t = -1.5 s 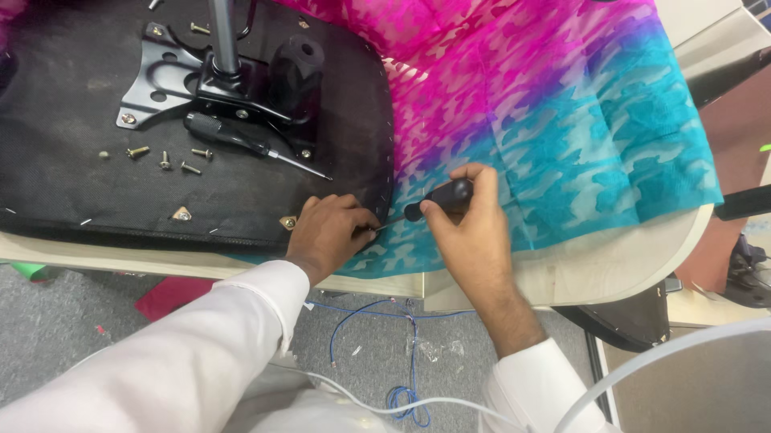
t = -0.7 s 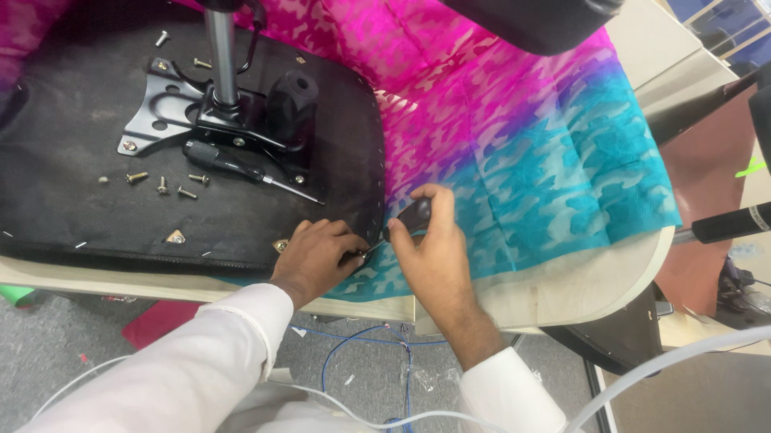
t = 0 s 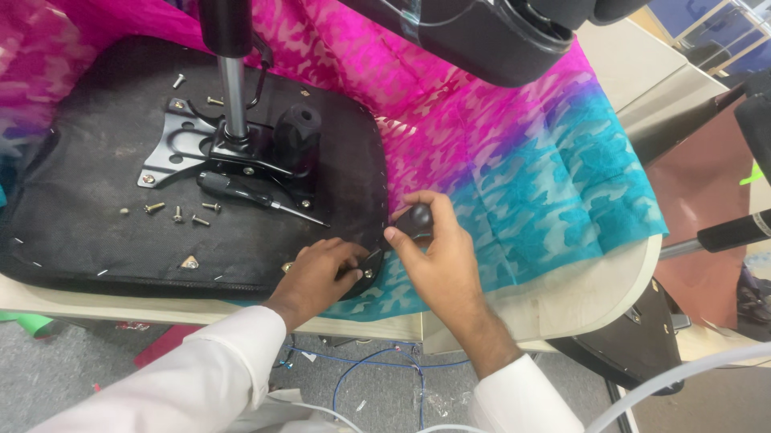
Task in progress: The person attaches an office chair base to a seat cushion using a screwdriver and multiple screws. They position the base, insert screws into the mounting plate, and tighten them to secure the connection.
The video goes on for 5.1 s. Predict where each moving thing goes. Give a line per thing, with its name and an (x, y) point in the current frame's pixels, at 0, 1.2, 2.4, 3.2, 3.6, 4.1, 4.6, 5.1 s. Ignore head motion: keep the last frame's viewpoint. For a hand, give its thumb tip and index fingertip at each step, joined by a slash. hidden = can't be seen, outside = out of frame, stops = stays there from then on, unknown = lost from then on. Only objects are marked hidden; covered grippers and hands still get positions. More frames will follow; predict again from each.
black-handled screwdriver: (407, 229) (132, 211) outside (105, 273) outside (16, 272) outside (67, 80)
black office chair seat with wheeled base: (231, 150) (233, 158) (235, 137) (235, 144) (230, 149) (241, 152) (239, 154) (259, 149)
left hand: (359, 275)/(365, 260) (138, 223)/(119, 236) (1, 152)/(10, 170) (125, 263)/(148, 267) outside/(18, 197) (50, 265)/(67, 265) (11, 155)/(16, 159) (94, 89)/(93, 96)
right hand: (389, 228)/(406, 199) (236, 5)/outside outside outside outside outside outside (273, 1)/outside

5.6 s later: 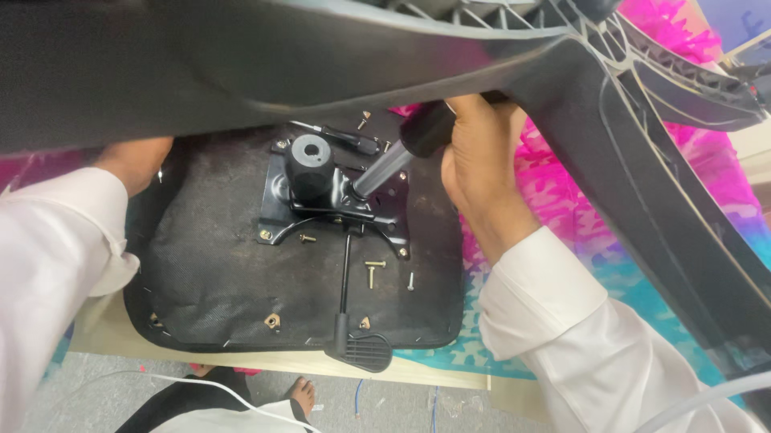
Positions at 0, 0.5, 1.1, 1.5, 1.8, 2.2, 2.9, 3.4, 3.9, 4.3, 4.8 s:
black-handled screwdriver: (127, 141) (151, 198) (424, 335) (495, 328) (490, 338) (464, 303) (422, 134) hidden hidden hidden (321, 274)
black office chair seat with wheeled base: (352, 198) (363, 221) (379, 213) stops
bunch of metal screws: (364, 120) (364, 120) (364, 120) (364, 120) (364, 120) (364, 120) (402, 143) hidden hidden hidden hidden
left hand: (176, 106)/(164, 102) (187, 217)/(161, 219) (427, 375)/(406, 343) (373, 360)/(348, 338) (329, 321)/(322, 310) (345, 262)/(348, 252) (345, 269)/(348, 265) (348, 255)/(352, 254) (357, 256)/(359, 253) (343, 262)/(347, 254) (301, 278)/(328, 289)
right hand: (444, 74)/(484, 45) (497, 141)/(491, 107) (416, 339)/(407, 313) (482, 307)/(483, 303) (471, 314)/(473, 322) (438, 289)/(442, 287) (399, 141)/(408, 124) (390, 144)/(395, 132) unknown

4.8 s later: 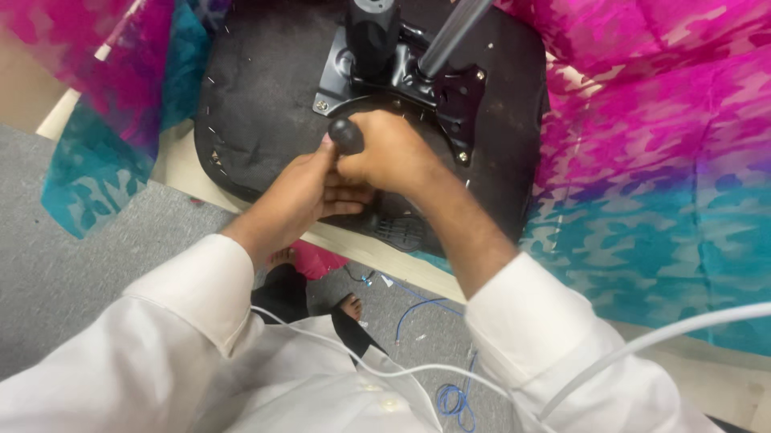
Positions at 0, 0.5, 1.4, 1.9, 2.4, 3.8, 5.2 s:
black-handled screwdriver: (346, 137) (436, 165) (464, 270) (467, 280) (486, 243) (417, 212) (356, 166)
metal screw: hidden hidden hidden hidden (303, 181) (315, 206) (313, 200)
left hand: (328, 141)/(356, 165) (335, 160)/(333, 140) (325, 184)/(312, 169) (341, 167)/(338, 158) (309, 190)/(307, 169) (313, 205)/(320, 194) (314, 208)/(312, 197)
right hand: (342, 165)/(343, 147) (401, 150)/(400, 132) (431, 250)/(430, 236) (432, 261)/(433, 247) (460, 206)/(461, 197) (444, 171)/(438, 174) (337, 141)/(374, 134)

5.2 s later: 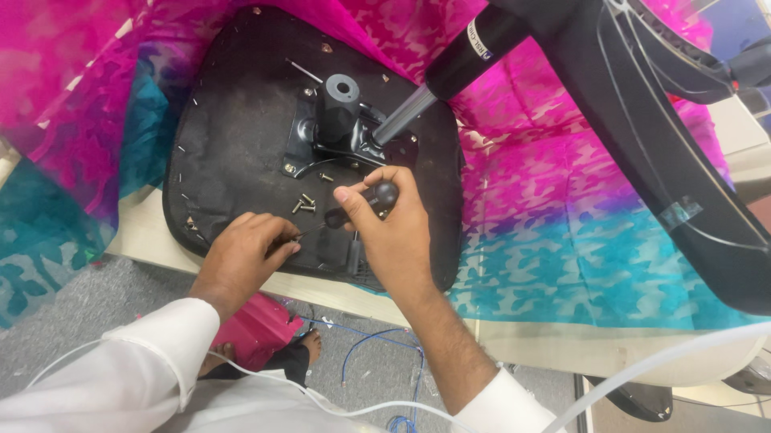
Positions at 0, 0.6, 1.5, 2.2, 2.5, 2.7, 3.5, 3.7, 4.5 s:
black-handled screwdriver: (355, 209) (323, 201) (325, 211) (327, 205) (333, 204) (330, 205) (330, 210) (322, 210) (334, 219)
right hand: (340, 191)/(365, 183) (314, 210)/(319, 172) (311, 224)/(315, 180) (312, 214)/(315, 168) (320, 209)/(320, 163) (318, 211)/(316, 162) (325, 215)/(315, 167) (324, 218)/(307, 174) (342, 227)/(319, 187)

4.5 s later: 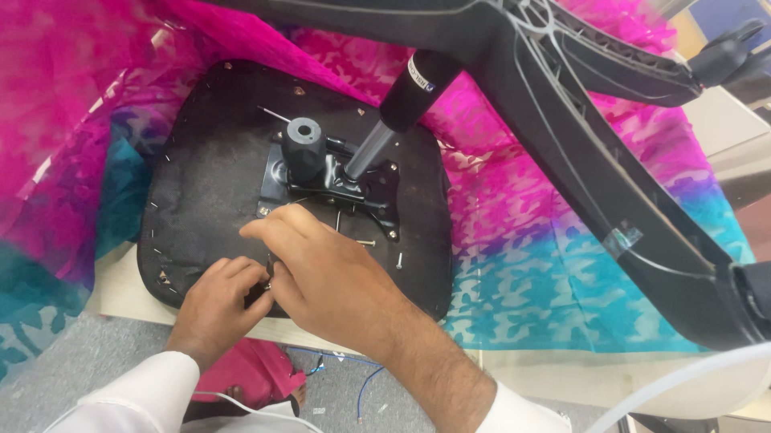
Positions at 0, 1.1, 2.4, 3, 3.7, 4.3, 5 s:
black-handled screwdriver: (272, 260) (280, 240) (259, 246) (265, 243) (250, 246) stops
left hand: (272, 292)/(266, 281) (262, 291)/(266, 273) (264, 294)/(266, 279) (263, 295)/(264, 281) (259, 299)/(260, 284) (259, 303)/(260, 289) (255, 305)/(261, 288)
right hand: (282, 267)/(254, 230) (275, 251)/(273, 219) (255, 258)/(245, 213) (256, 254)/(260, 203) (241, 255)/(241, 211) (226, 257)/(224, 214) (235, 254)/(238, 216)

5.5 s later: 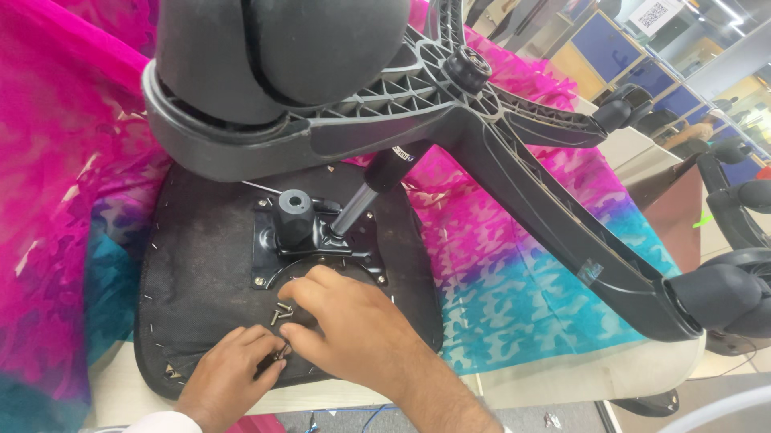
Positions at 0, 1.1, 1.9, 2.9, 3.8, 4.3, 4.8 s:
right hand: (291, 329)/(286, 298) (300, 329)/(283, 286) (295, 321)/(289, 274) (315, 314)/(303, 266) (299, 327)/(285, 286) stops

